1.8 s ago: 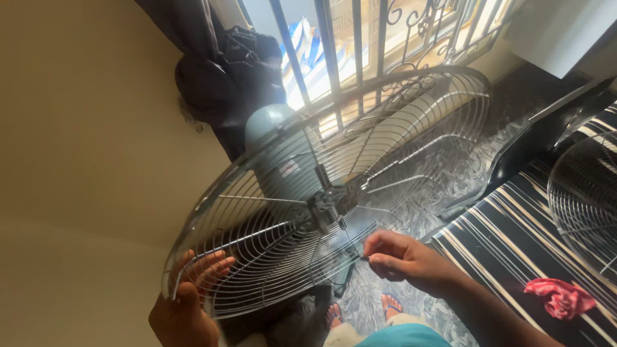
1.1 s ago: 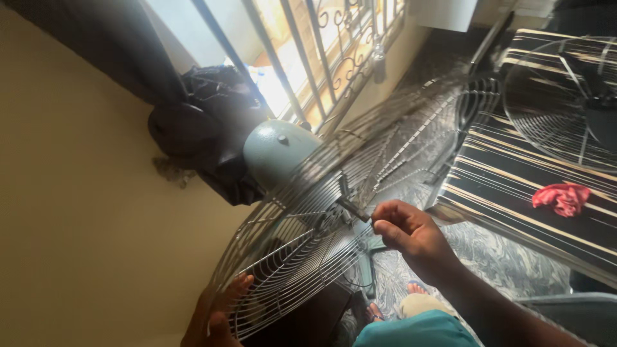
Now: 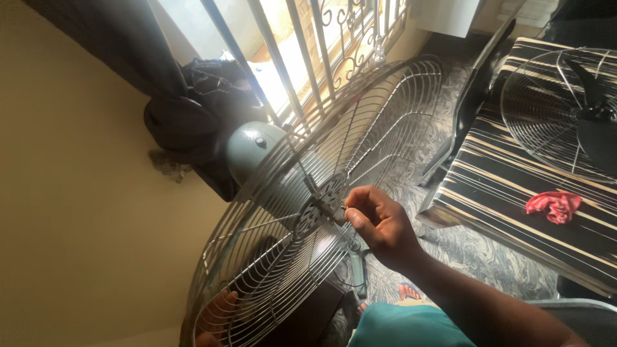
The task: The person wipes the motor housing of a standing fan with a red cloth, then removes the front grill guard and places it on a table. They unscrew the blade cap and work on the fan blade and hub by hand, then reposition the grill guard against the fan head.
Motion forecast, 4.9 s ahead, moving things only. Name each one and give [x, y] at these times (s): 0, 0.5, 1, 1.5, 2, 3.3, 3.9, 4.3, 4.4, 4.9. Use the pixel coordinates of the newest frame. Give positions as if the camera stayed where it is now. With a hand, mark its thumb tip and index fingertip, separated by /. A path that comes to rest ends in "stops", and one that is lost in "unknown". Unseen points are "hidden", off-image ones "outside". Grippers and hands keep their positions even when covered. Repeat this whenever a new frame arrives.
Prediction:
silver wire rear fan guard: [321, 204] [313, 208] [309, 207] [307, 206] stops
small metal screw: [343, 206] [322, 211] [315, 212] [302, 205] [297, 204] hidden hidden hidden hidden hidden
left hand: [247, 274]/[232, 269] [195, 314]/[209, 290] [194, 320]/[210, 293] [191, 325]/[206, 296] [189, 328]/[204, 297] [185, 338]/[198, 305] [186, 339]/[197, 306] [185, 336]/[196, 302] [185, 336]/[195, 302] [186, 343]/[196, 308]
right hand: [351, 216]/[349, 206] [330, 222]/[328, 212] [319, 219]/[321, 209] [306, 214]/[310, 205] [301, 213]/[306, 205] [287, 214]/[300, 215] [292, 214]/[300, 210] [294, 211]/[301, 207] [295, 214]/[303, 210] [297, 220]/[304, 214]

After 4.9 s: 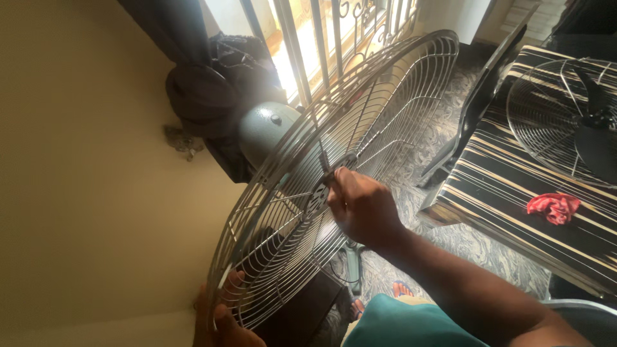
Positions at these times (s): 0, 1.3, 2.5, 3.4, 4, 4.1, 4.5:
silver wire rear fan guard: [328, 181] [346, 173] [354, 169] [346, 179] stops
left hand: [215, 302]/[221, 272] [305, 275]/[270, 276] [366, 118]/[375, 86] [445, 237]/[449, 228] [427, 253]/[426, 238] [428, 252]/[426, 237] [417, 247]/[413, 236]
right hand: [331, 188]/[338, 183] [344, 178]/[352, 179] [347, 175]/[355, 184] [401, 190]/[387, 193] [431, 216]/[406, 223] [428, 222]/[406, 225] [417, 238]/[399, 231]

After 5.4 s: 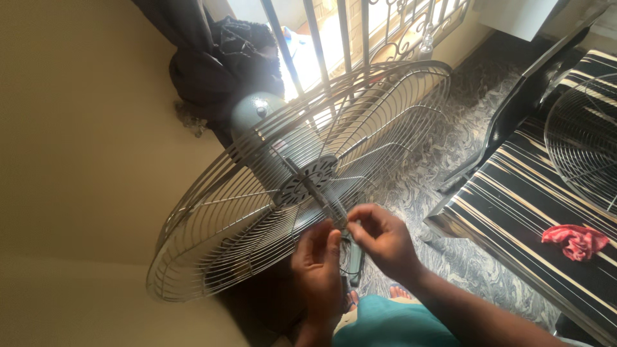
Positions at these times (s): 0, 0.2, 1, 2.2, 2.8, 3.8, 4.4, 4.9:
small metal screw: [346, 222] [345, 185] [339, 166] [332, 165] [334, 158] hidden hidden hidden
left hand: [336, 236]/[330, 224] [335, 213]/[332, 207] [255, 146]/[253, 119] [246, 143]/[247, 108] [248, 142]/[249, 112] [246, 142]/[247, 109] [318, 214]/[314, 209] [319, 198]/[320, 207]
right hand: [351, 227]/[349, 219] [348, 193]/[351, 187] [342, 173]/[347, 166] [333, 171]/[340, 167] [337, 162]/[338, 180] [327, 165]/[335, 180] [335, 162]/[339, 175] [337, 160]/[336, 172]

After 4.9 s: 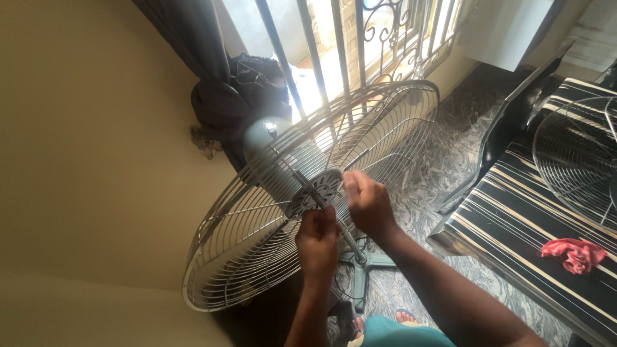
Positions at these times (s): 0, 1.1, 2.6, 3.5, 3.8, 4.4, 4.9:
small metal screw: hidden hidden [351, 248] [325, 260] [299, 237] [287, 230] [280, 229]
left hand: [331, 211]/[332, 219] [332, 210]/[337, 217] [357, 260]/[353, 249] [316, 280]/[310, 275] [207, 290]/[166, 298] [184, 285]/[179, 260] [178, 283]/[176, 260]
right hand: [348, 175]/[346, 186] [343, 179]/[348, 190] [355, 244]/[353, 243] [335, 266]/[332, 259] [304, 246]/[307, 237] [290, 235]/[295, 229] [283, 235]/[287, 229]

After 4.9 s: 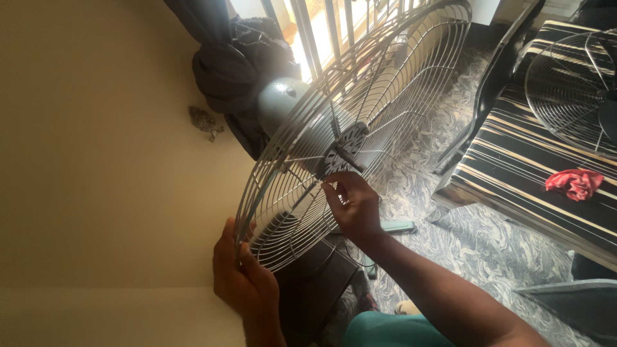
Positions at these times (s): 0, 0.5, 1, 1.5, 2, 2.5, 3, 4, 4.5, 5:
right hand: [325, 186]/[328, 180] [320, 188]/[325, 184] [320, 180]/[323, 187] [323, 178]/[324, 192] [327, 187]/[329, 188] [315, 196]/[324, 187] [320, 185]/[320, 185] [327, 188]/[327, 188] stops

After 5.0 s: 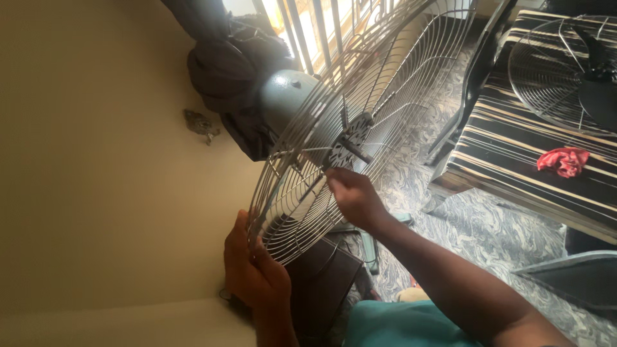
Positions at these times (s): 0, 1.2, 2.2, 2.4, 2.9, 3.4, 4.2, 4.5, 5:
left hand: [250, 237]/[239, 213] [368, 226]/[364, 217] [358, 204]/[360, 199] [355, 205]/[359, 200] [350, 205]/[356, 200] [347, 202]/[353, 198] stops
right hand: [331, 180]/[329, 180] [366, 181]/[363, 177] [360, 159]/[361, 154] [358, 160]/[360, 154] [358, 156]/[357, 165] [358, 160]/[361, 161] [356, 160]/[359, 160] [356, 160]/[356, 164] [355, 159]/[356, 156]

